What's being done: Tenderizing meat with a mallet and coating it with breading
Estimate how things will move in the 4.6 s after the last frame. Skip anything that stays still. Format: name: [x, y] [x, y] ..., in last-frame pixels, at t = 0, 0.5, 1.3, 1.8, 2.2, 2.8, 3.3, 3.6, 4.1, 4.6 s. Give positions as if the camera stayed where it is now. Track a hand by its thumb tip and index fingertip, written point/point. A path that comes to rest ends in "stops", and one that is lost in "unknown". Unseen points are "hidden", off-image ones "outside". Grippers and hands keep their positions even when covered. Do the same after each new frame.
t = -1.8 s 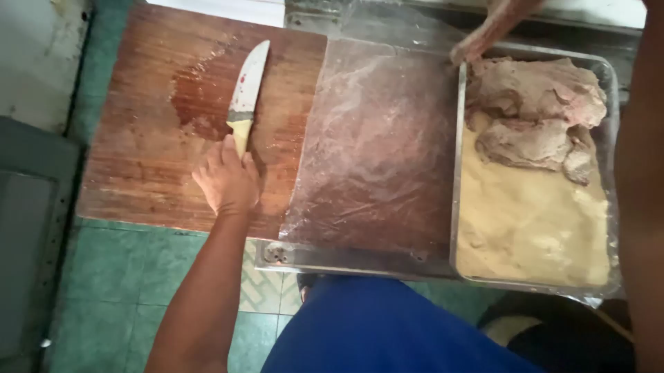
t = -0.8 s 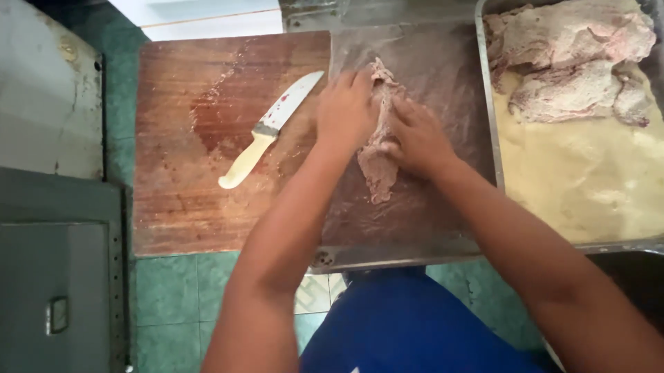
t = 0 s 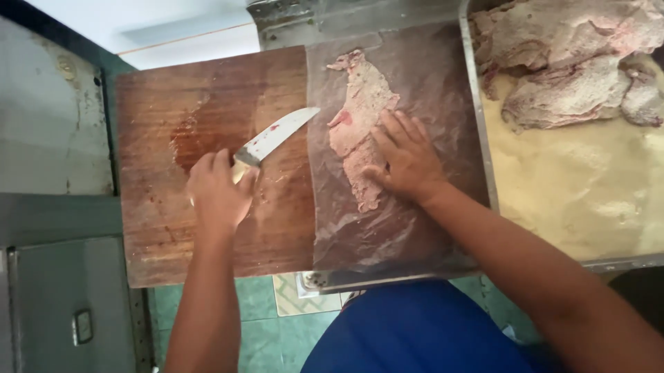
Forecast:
knife with cream handle: [252, 153] [206, 161] [225, 147] stops
plastic-wrapped mallet with wooden handle: hidden hidden outside [384, 224] [276, 268] [297, 150] [345, 61] [279, 95] [247, 188] [342, 67]
large slice of meat: [361, 124] [361, 124] [361, 124] [361, 124] [361, 124] [361, 124] [361, 124] [354, 136] [351, 128] [366, 126]
left hand: [254, 167]/[230, 149] [202, 195]/[199, 192] [518, 223]/[512, 188] [420, 253]/[396, 244] [304, 292]/[291, 280] [302, 197]/[278, 170] [347, 99]/[329, 93] [293, 117]/[285, 112] [259, 206]/[253, 214] [342, 95]/[325, 92]
right hand: [359, 171]/[372, 128] [389, 160]/[394, 135] outside [617, 186]/[626, 196] [489, 146]/[493, 145] [349, 164]/[355, 137] [349, 156]/[356, 135] [356, 69]/[331, 56] [351, 58]/[342, 66] [350, 133]/[363, 96]

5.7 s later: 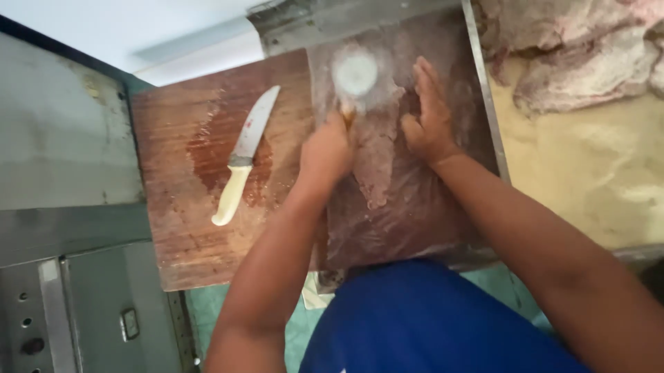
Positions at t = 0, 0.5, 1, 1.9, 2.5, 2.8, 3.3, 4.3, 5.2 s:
plastic-wrapped mallet with wooden handle: [352, 98] [359, 146] [389, 79] [384, 185] [378, 222] [392, 192] [414, 131] [354, 160] [438, 194]
left hand: [354, 118]/[334, 107] [361, 162]/[339, 142] [382, 109]/[361, 107] [374, 192]/[353, 190] [368, 222]/[348, 218] [376, 191]/[355, 191] [397, 121]/[374, 120] [355, 169]/[335, 166] [417, 176]/[407, 161]
right hand: [410, 115]/[413, 67] [408, 132]/[407, 87] [407, 226]/[399, 184] [407, 224]/[400, 183] [408, 225]/[400, 183] [408, 225]/[400, 183] [408, 224]/[400, 182] [407, 224]/[400, 182] [399, 113]/[396, 98]

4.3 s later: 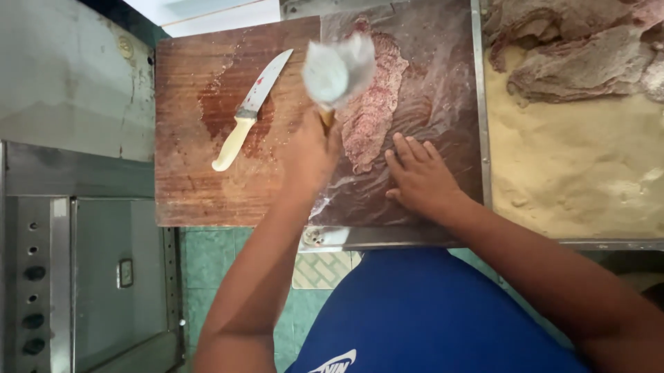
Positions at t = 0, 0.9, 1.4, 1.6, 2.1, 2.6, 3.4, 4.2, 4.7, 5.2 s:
knife with cream handle: [249, 111] [249, 111] [251, 114] [219, 119] [190, 185] [202, 203] [232, 140] [231, 184] [213, 148] [229, 152]
plastic-wrapped mallet with wooden handle: [330, 98] [404, 144] [354, 144] stops
large slice of meat: [371, 98] [371, 98] [365, 99] [358, 98] [207, 145] [260, 134] [276, 140] [278, 136] [286, 132] [271, 130]
left hand: [343, 129]/[326, 127] [401, 147]/[395, 133] [255, 146]/[241, 137] [224, 156]/[230, 153] [203, 232]/[208, 216] [215, 245]/[205, 228] [242, 182]/[232, 153] [241, 224]/[223, 199] [235, 176]/[216, 160] [260, 151]/[243, 128]
right hand: [389, 197]/[387, 155] [388, 80]/[388, 66] [386, 49]/[398, 40] [375, 45]/[389, 32] [280, 102]/[256, 84] [287, 146]/[280, 132] [280, 105]/[262, 93] [274, 99]/[281, 91] [283, 92]/[281, 84] [263, 110]/[259, 94]

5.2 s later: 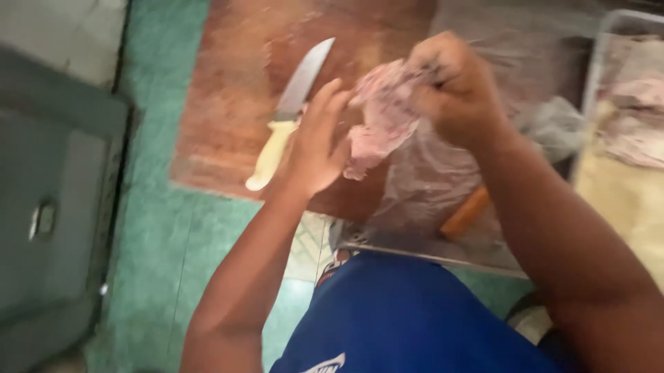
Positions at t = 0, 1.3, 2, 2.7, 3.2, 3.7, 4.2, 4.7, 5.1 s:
plastic-wrapped mallet with wooden handle: [534, 143] [534, 143] [392, 123] [345, 120] [347, 121] [350, 115] [359, 118] [353, 130] [400, 180]
large slice of meat: [386, 112] [487, 96] stops
small slice of meat: [633, 140] [633, 140] [633, 140] [651, 145] outside outside [596, 203] [457, 191] [517, 223]
left hand: [353, 130]/[342, 97] [476, 167]/[458, 147] [383, 169]/[364, 160] [341, 167]/[312, 153] [345, 165]/[319, 157] [352, 162]/[326, 140] [365, 164]/[340, 142] [359, 177]/[344, 154] [403, 220]/[377, 197]
right hand: [405, 88]/[414, 69] [658, 186]/[656, 174] outside outside outside outside [615, 149]/[634, 137] [436, 214]/[440, 205] [444, 192]/[451, 165]

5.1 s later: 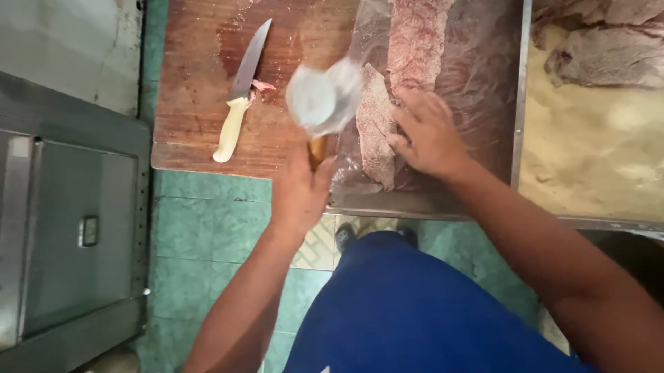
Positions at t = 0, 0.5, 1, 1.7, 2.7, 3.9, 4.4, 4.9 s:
plastic-wrapped mallet with wooden handle: [320, 124] [361, 86] [366, 41] [357, 117] [274, 219] [378, 127] [363, 88] [349, 144]
small slice of meat: [376, 124] [376, 124] [376, 124] [376, 124] [350, 128] [433, 149] [449, 137] [449, 137]
left hand: [333, 163]/[313, 148] [358, 121]/[340, 119] [360, 82]/[343, 79] [342, 161]/[329, 148] [288, 246]/[277, 245] [370, 154]/[352, 157] [366, 123]/[345, 119] [353, 168]/[332, 163]
right hand: [389, 140]/[392, 114] [385, 147]/[392, 125] [385, 149]/[391, 124] [390, 145]/[397, 130] [385, 84]/[371, 87] [422, 175]/[420, 159] [401, 189]/[400, 156] [400, 193]/[399, 157]

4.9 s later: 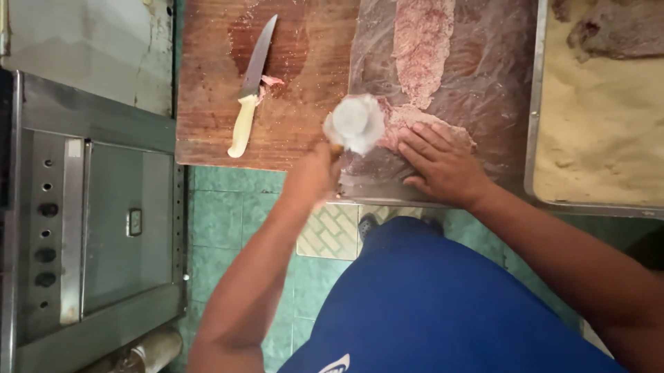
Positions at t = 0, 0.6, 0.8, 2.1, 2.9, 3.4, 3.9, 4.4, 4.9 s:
plastic-wrapped mallet with wooden handle: [345, 138] [393, 133] [406, 117] [425, 158] [362, 142] [277, 95] stops
small slice of meat: [413, 126] [413, 126] [413, 126] [413, 126] [401, 140] [346, 141] [612, 148] outside outside
left hand: [352, 161]/[333, 157] [388, 158]/[369, 148] [403, 150]/[383, 143] [411, 183]/[395, 168] [345, 162]/[334, 145] [358, 136]/[375, 105] [442, 159]/[450, 147] [624, 120]/[612, 115] [641, 134]/[625, 138]
right hand: [404, 184]/[401, 149] [433, 190]/[441, 159] [439, 185]/[450, 157] [447, 178]/[459, 162] [456, 147]/[470, 138] [385, 152]/[388, 154] [561, 149]/[558, 134] outside outside

